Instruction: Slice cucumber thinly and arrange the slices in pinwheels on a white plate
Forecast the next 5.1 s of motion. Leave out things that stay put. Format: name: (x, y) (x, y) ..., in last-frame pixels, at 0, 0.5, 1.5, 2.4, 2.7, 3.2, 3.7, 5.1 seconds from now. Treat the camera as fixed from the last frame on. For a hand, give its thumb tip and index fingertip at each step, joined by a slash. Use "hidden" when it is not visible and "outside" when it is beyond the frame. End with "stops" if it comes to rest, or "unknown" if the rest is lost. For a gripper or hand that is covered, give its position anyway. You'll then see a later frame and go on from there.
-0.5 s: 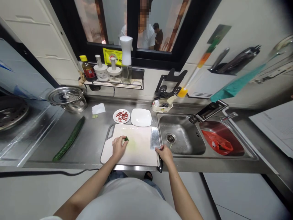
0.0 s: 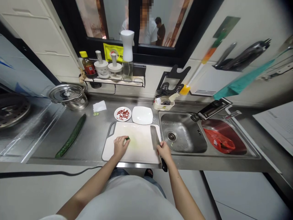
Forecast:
cleaver with black handle: (157, 143) (139, 141) (131, 142) (129, 140) (129, 139) (128, 139) (129, 138) (127, 136)
right hand: (158, 145)/(159, 145) (143, 147)/(143, 147) (138, 152)/(136, 151) (136, 149)/(134, 149) (136, 148)/(134, 148) (135, 147)/(133, 147) (135, 146)/(133, 147) (133, 144)/(132, 143)

